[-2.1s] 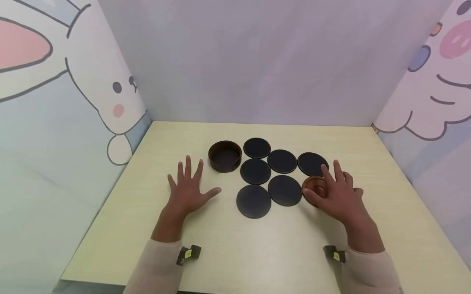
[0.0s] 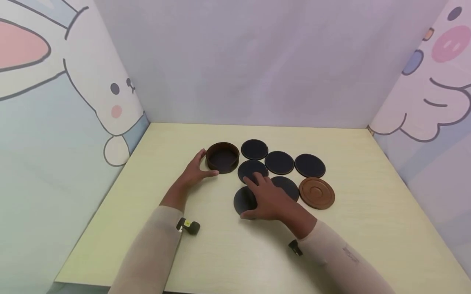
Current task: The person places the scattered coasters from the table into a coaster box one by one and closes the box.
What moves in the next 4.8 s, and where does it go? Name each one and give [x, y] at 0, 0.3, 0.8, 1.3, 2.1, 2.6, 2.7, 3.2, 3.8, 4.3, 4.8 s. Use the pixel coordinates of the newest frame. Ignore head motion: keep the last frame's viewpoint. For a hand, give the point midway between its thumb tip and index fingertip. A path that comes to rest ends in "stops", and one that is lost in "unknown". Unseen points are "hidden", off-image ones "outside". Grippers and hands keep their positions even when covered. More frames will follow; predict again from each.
black round coaster: [249, 202] [249, 202] [249, 202] [249, 204] [248, 206] [247, 203] [247, 202] [246, 198] [246, 192] [246, 184] [242, 173]
right hand: [242, 198] [239, 201] [240, 206] [241, 208] [241, 208] [239, 204] [239, 203] [238, 198] [238, 192] [237, 184] [234, 173]

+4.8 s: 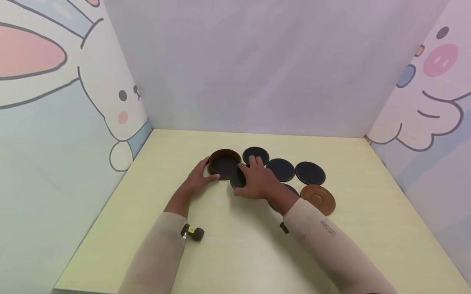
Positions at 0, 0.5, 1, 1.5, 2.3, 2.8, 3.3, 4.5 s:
black round coaster: [244, 179] [244, 172] [241, 164] [237, 160] [227, 159] [225, 161] stops
right hand: [237, 178] [236, 171] [233, 164] [231, 158] [220, 157] [217, 159] stops

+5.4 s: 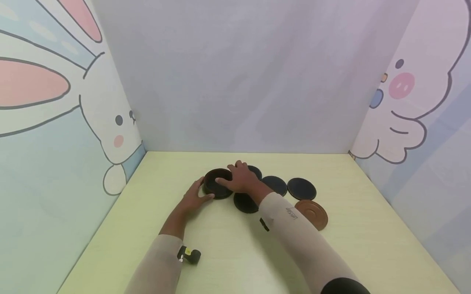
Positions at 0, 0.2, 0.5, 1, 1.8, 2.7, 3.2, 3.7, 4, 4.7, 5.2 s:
right hand: [222, 174] [225, 175] [227, 178] [232, 182] [236, 193] [239, 199] [239, 199] [238, 201] [239, 198] [239, 194] [239, 191]

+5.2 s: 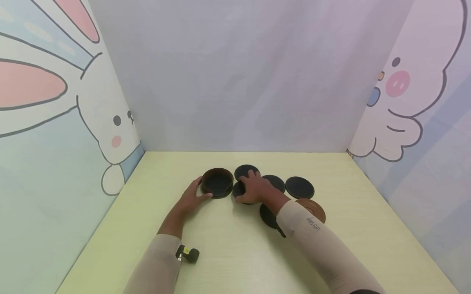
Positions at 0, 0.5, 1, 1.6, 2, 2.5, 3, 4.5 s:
black round coaster: [246, 191] [245, 187] [241, 184] [234, 180] [231, 179] [224, 178] [218, 178] [217, 182]
right hand: [237, 190] [237, 186] [233, 182] [225, 179] [223, 178] [216, 176] [210, 176] [209, 177]

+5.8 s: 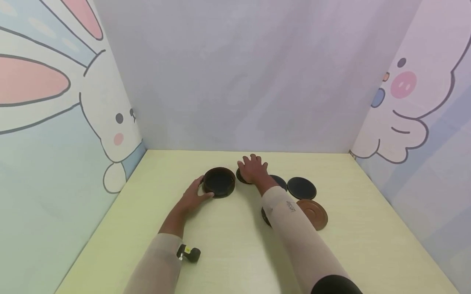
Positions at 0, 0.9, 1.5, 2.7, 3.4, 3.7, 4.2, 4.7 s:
black round coaster: [249, 174] [248, 174] [247, 173] [249, 170] [241, 166] [236, 167] [228, 171] [222, 175]
right hand: [241, 160] [241, 175] [241, 176] [242, 170] [235, 165] [229, 165] [220, 171] [213, 175]

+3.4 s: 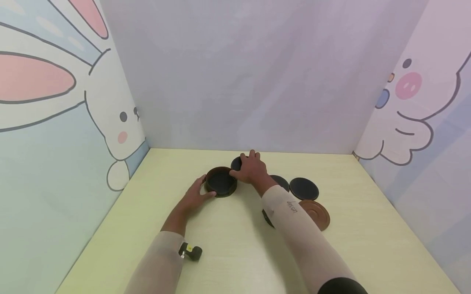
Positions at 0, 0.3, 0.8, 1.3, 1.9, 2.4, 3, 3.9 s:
black round coaster: [243, 166] [238, 166] [230, 171] [224, 174] [221, 178] stops
right hand: [237, 164] [231, 165] [222, 170] [215, 174] stops

